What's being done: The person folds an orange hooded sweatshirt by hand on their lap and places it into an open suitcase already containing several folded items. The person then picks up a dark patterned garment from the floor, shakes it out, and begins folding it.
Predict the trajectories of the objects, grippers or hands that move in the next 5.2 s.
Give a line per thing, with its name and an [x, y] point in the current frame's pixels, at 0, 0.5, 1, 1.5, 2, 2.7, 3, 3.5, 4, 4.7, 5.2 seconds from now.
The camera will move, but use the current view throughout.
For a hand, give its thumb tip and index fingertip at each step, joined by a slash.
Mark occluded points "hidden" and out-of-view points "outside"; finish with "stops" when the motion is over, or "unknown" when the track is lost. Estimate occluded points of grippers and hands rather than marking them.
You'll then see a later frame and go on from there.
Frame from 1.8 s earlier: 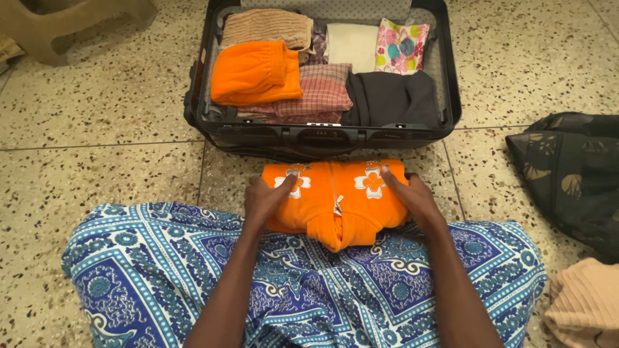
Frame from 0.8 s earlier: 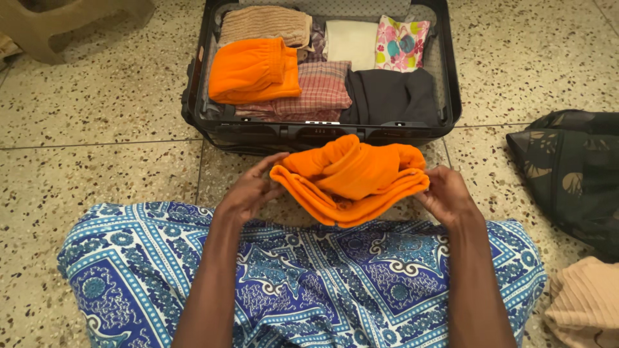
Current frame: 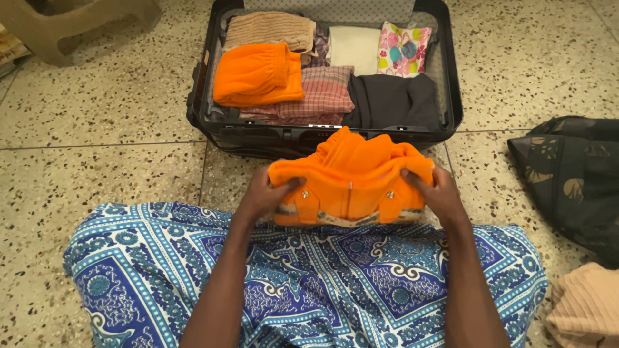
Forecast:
orange hooded sweatshirt with white flowers: [350, 184] [342, 209] [340, 211] [341, 216] stops
left hand: [301, 181]/[297, 175] [283, 189]/[286, 194] [307, 184]/[300, 164] [338, 183]/[336, 175] [340, 181]/[335, 181] [343, 181]/[328, 183] [340, 191]/[332, 185] [335, 190]/[330, 179] [335, 187]/[329, 178] [341, 195]/[328, 172] [344, 193]/[328, 174]
right hand: [405, 174]/[406, 166] [399, 181]/[396, 191] [385, 171]/[394, 159] [346, 185]/[349, 173] [345, 178]/[349, 181] [348, 174]/[354, 183] [351, 176]/[356, 183] [341, 190]/[345, 173] [370, 177]/[374, 165] [355, 181]/[365, 171] [348, 192]/[357, 180]

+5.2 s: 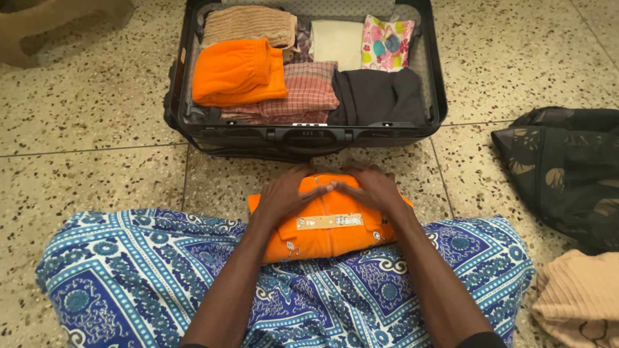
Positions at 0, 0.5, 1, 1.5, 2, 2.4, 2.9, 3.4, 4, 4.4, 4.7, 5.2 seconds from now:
orange hooded sweatshirt with white flowers: [329, 216] [330, 217] [331, 218] [329, 218] [331, 219] [329, 217] [331, 218] [331, 218] [331, 219] [331, 220] [333, 218] [325, 173]
left hand: [332, 189]/[315, 169] [331, 191]/[313, 174] [336, 189]/[318, 177] [326, 185]/[314, 182] [326, 185]/[311, 182] [316, 183]/[307, 178] [317, 178]/[306, 191] [318, 178]/[312, 187] [324, 184]/[308, 188] [326, 202]/[313, 179] [328, 206]/[321, 177] [309, 189]/[324, 157]
right hand: [335, 187]/[345, 175] [335, 187]/[349, 179] [337, 175]/[337, 173] [332, 176]/[344, 185] [336, 170]/[345, 172] [319, 188]/[324, 180] [325, 180]/[330, 177] [327, 177]/[332, 182] [327, 176]/[337, 192] [329, 184]/[334, 181] [343, 210]/[335, 175] [346, 179]/[336, 154]

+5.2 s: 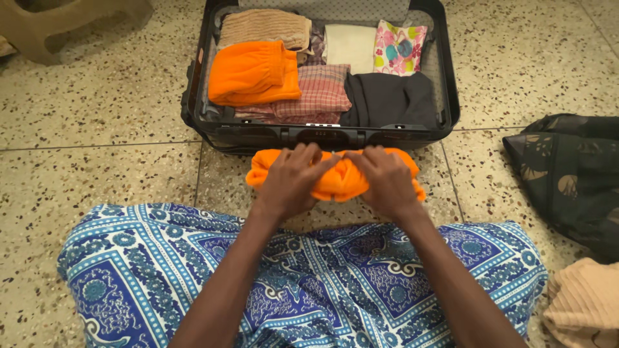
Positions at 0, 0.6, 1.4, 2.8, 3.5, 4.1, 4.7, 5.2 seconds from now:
orange hooded sweatshirt with white flowers: [336, 175] [333, 203] [333, 202] [335, 194] stops
left hand: [319, 191]/[335, 160] [330, 220]/[333, 211] [302, 195]/[278, 188] [301, 189]/[270, 190] [300, 187]/[290, 194] [304, 197]/[288, 192] [328, 196]/[311, 166] [327, 196]/[302, 164]
right hand: [357, 182]/[348, 156] [354, 236]/[348, 209] [363, 239]/[354, 203] [380, 189]/[408, 185] [388, 187]/[403, 189] [379, 197]/[397, 198] [338, 185]/[345, 165] [331, 187]/[335, 167]

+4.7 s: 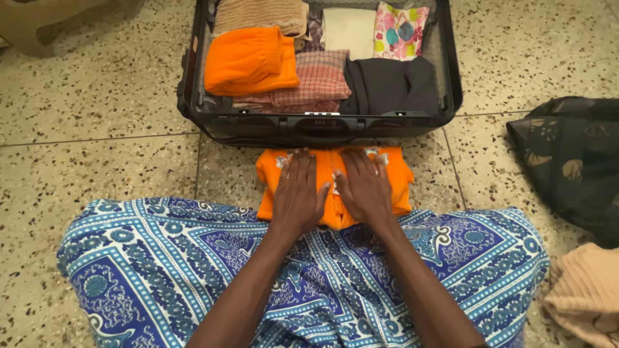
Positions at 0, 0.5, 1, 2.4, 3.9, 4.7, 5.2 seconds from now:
orange hooded sweatshirt with white flowers: [334, 185] [333, 185] [334, 185] [339, 178] [341, 126] stops
left hand: [329, 185]/[311, 154] [328, 185]/[303, 152] [320, 182]/[303, 154] [294, 169]/[286, 155] [312, 97]/[291, 69] [339, 115]/[328, 89] [335, 118]/[322, 92]
right hand: [339, 173]/[346, 153] [332, 176]/[336, 155] [405, 162]/[412, 163] [392, 157]/[391, 152] [343, 99]/[340, 84] [344, 100]/[342, 87] [376, 99]/[379, 85]

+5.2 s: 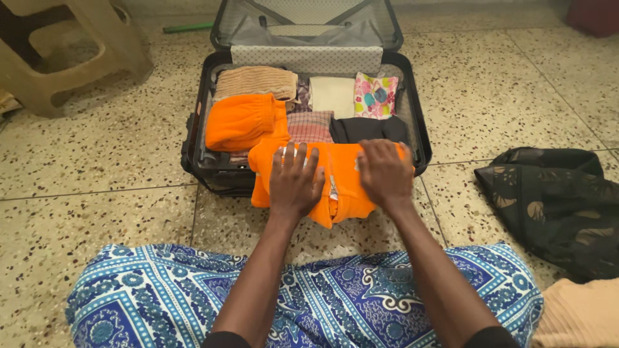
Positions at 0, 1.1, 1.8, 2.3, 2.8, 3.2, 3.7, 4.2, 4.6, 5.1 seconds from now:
orange hooded sweatshirt with white flowers: [331, 180] [329, 177] [339, 155] [349, 129] [340, 89] [335, 84] [340, 85] [347, 73] [345, 77] [338, 94]
left hand: [325, 171]/[313, 148] [310, 165]/[269, 142] [294, 143]/[283, 144] [301, 124]/[284, 124] [294, 86]/[280, 86] [293, 86]/[277, 90] [304, 88]/[291, 78] [345, 92]/[324, 65] [344, 94]/[324, 67] [341, 102]/[319, 78]
right hand: [361, 154]/[363, 141] [371, 163]/[390, 172] [405, 131]/[392, 143] [394, 123]/[402, 124] [386, 92]/[398, 85] [371, 97]/[389, 80] [374, 102]/[394, 88] [355, 88]/[364, 68] [354, 95]/[360, 76] [354, 104]/[360, 86]

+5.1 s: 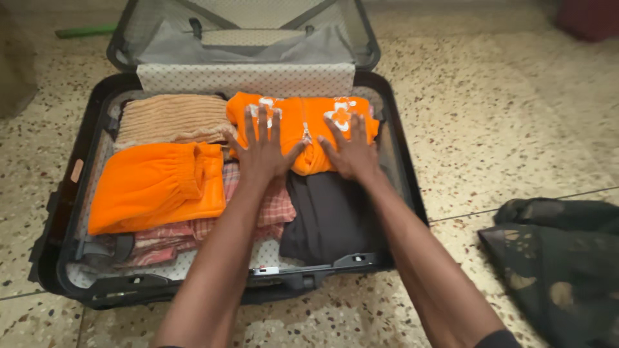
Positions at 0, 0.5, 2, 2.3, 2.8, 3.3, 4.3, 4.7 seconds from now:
dark leaf-patterned garment: [559, 273] [559, 273] [382, 161] [397, 136] [372, 163] [281, 290] [244, 338] [254, 333]
left hand: [304, 144]/[272, 112] [342, 205]/[316, 182] [392, 157]/[367, 134] [261, 75]/[243, 22] unknown
right hand: [322, 144]/[329, 118] [346, 219]/[342, 213] [389, 270]/[416, 251] outside unknown

